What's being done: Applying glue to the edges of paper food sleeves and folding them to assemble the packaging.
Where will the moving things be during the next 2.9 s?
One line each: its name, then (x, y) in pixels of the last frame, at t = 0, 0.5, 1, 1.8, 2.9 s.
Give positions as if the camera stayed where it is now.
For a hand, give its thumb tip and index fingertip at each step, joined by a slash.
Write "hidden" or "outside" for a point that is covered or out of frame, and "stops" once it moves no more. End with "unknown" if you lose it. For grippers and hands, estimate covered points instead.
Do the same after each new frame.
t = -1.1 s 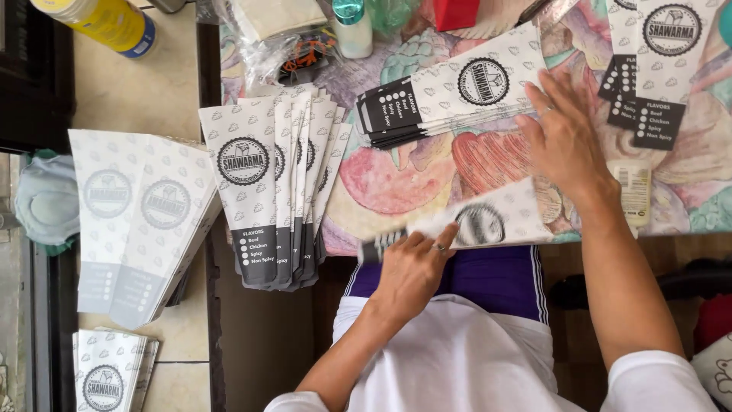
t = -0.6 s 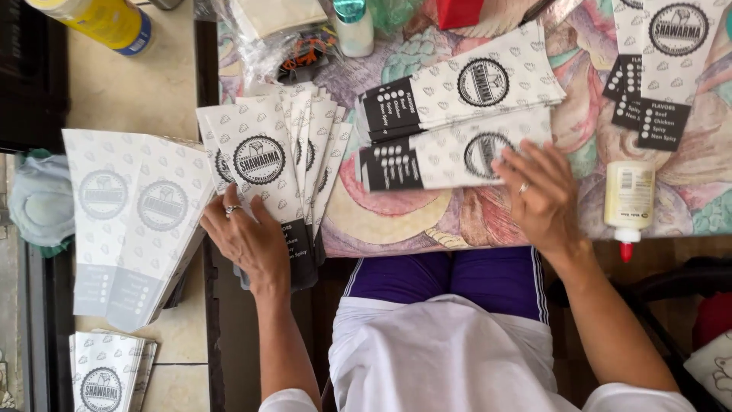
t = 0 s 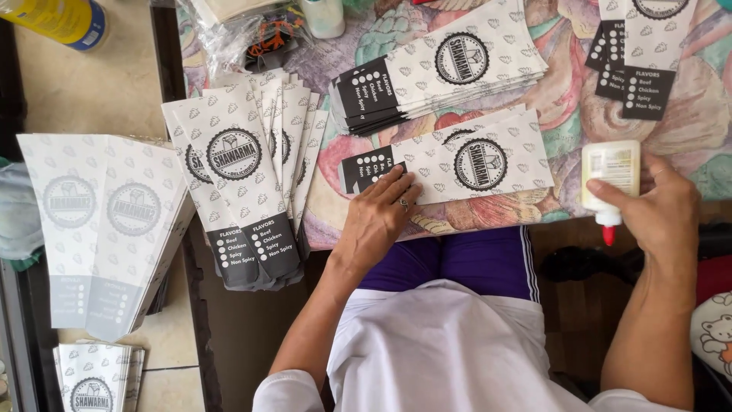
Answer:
white glue bottle with red tip: (610, 181) (630, 188) (624, 183) (481, 195) (608, 162)
left hand: (417, 204)/(419, 186) (406, 186)/(407, 182) (404, 178)/(397, 179) (400, 176)/(395, 177) (414, 201)/(416, 200)
right hand: (595, 182)/(631, 158) (625, 189)/(667, 178) (617, 179)/(650, 184) (476, 202)/(499, 189) (614, 150)/(634, 129)

